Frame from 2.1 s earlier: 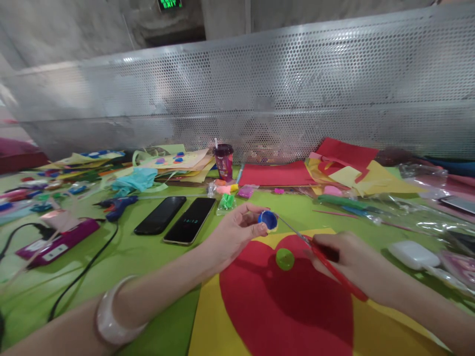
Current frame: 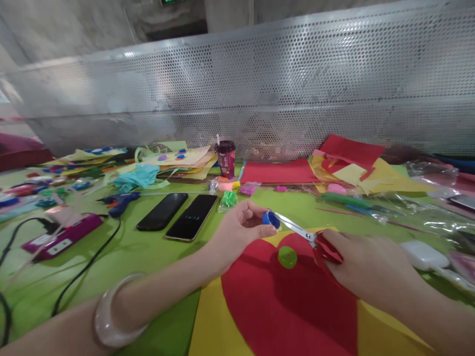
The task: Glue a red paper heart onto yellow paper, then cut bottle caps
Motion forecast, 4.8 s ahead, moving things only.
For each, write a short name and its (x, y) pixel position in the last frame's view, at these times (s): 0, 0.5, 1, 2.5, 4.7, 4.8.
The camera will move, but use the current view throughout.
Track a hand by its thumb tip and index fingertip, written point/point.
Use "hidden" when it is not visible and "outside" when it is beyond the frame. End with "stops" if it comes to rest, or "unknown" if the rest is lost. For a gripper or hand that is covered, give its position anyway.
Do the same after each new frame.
red-handled scissors: (315, 241) (322, 251) (325, 251) hidden hidden (320, 255)
left hand: (278, 229)/(266, 218) (277, 221)/(263, 214) (277, 221)/(264, 214) (270, 217)/(260, 209) stops
right hand: (321, 245)/(330, 252) (307, 254)/(326, 273) (305, 257)/(326, 273) unknown

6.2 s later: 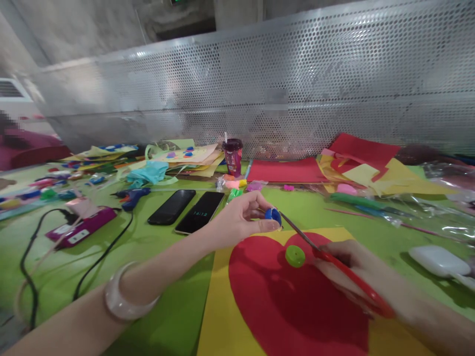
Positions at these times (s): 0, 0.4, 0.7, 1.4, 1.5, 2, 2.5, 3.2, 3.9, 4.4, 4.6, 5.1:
blue bottle cap: (273, 217) (272, 211) (278, 217) (281, 221) (282, 221) (280, 216) (280, 212) (284, 222) (283, 218) (283, 220) stops
red-handled scissors: (327, 256) (361, 224) (328, 250) (326, 242) (325, 241) (323, 242) (331, 252) (341, 251) (330, 241) stops
left hand: (282, 227)/(269, 214) (279, 222)/(269, 210) (283, 228)/(272, 211) (284, 232)/(273, 216) (285, 230)/(273, 215) (277, 212)/(268, 213) (285, 218)/(269, 209) (292, 233)/(277, 216) (286, 230)/(280, 211) (288, 229)/(274, 213) (290, 230)/(273, 216) (290, 234)/(273, 216)
right hand: (303, 261)/(318, 282) (337, 232)/(367, 259) (324, 255)/(336, 267) (335, 245)/(340, 254) (334, 247)/(339, 254) (328, 250)/(338, 262) (309, 263)/(331, 278) (321, 247)/(347, 265) (333, 248)/(341, 258) (340, 241)/(349, 252) (340, 237)/(350, 245) (340, 247)/(343, 250)

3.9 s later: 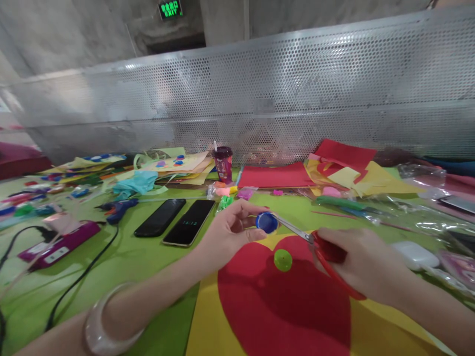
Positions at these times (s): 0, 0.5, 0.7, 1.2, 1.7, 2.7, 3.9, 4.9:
blue bottle cap: (266, 222) (267, 224) (266, 225) (265, 227) (262, 225) (253, 221) (257, 226) (259, 218)
red-handled scissors: (315, 242) (314, 241) (313, 240) (312, 242) (318, 249) (327, 243) (312, 256) (320, 234)
left hand: (270, 234)/(264, 216) (271, 233)/(259, 219) (272, 234)/(258, 221) (273, 238)/(258, 221) (263, 233)/(263, 219) (251, 225)/(254, 215) (258, 231)/(264, 219) (258, 214)/(265, 212)
right hand: (317, 249)/(325, 259) (322, 241)/(331, 252) (322, 238)/(332, 245) (323, 247)/(327, 250) (322, 253)/(334, 264) (320, 243)/(344, 259) (318, 258)/(338, 271) (331, 245)/(319, 241)

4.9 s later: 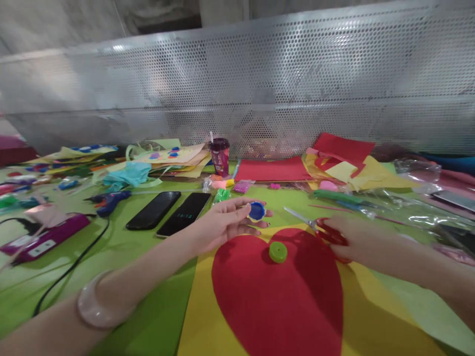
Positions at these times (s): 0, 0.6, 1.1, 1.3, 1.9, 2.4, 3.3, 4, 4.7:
blue bottle cap: (256, 211) (265, 226) (265, 225) (260, 218) (238, 273) (228, 247) (194, 279) (191, 284) (190, 283)
red-handled scissors: (318, 226) (338, 216) stops
green utility knife: (333, 197) (325, 195) (334, 172) (324, 174) (316, 193) (302, 214) (215, 273) (214, 280) (212, 278)
yellow paper with red heart: (278, 291) (278, 291) (278, 291) (278, 291) (278, 291) (299, 264) (268, 241) stops
left hand: (255, 207)/(262, 204) (269, 226)/(274, 217) (265, 223)/(273, 217) (261, 219)/(266, 212) (233, 287)/(248, 279) (233, 258)/(234, 241) (187, 296)/(190, 279) (184, 298)/(186, 283) (183, 299)/(184, 285)
right hand: (326, 238)/(315, 234) (327, 200)/(326, 192) (333, 181)/(320, 173) (324, 196)/(315, 176) (317, 192)/(311, 193) (297, 239)/(281, 219) (254, 275)/(214, 285) (258, 288)/(209, 289) (263, 286)/(205, 283)

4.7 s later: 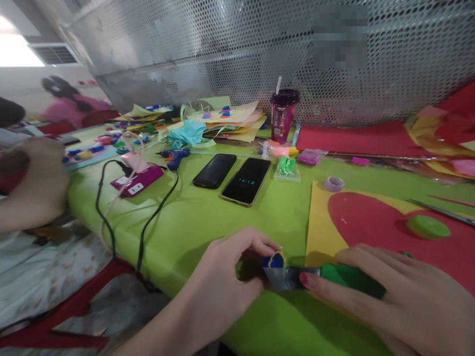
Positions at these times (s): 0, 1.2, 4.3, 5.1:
blue bottle cap: (274, 262) (276, 258) (267, 245) (267, 245)
green utility knife: (327, 278) (325, 272) outside (471, 167)
left hand: (265, 275)/(270, 263) (275, 277)/(268, 264) outside/(323, 343) (344, 298)/(314, 294)
right hand: (371, 297)/(304, 274) (371, 293)/(301, 268) outside (448, 173)/(435, 178)

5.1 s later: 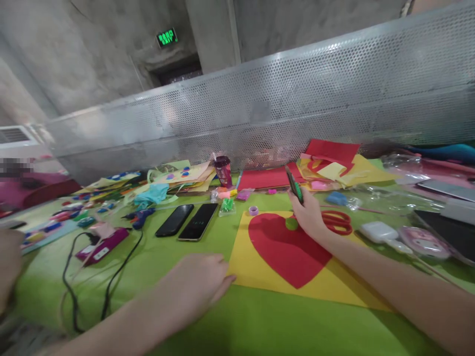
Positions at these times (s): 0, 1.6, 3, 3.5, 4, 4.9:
blue bottle cap: (202, 260) (202, 260) (231, 267) (234, 261) stops
green utility knife: (295, 187) (287, 192) (244, 258) (248, 246) (248, 250) (248, 244)
left hand: (236, 272)/(229, 280) (183, 296)/(187, 280) (223, 258)/(226, 261) (224, 274)/(224, 256) (229, 273)/(231, 261) (228, 277)/(228, 260)
right hand: (287, 191)/(289, 194) (282, 193)/(283, 196) (229, 274)/(236, 281) (233, 260)/(238, 269) (239, 267)/(246, 273) (233, 260)/(241, 269)

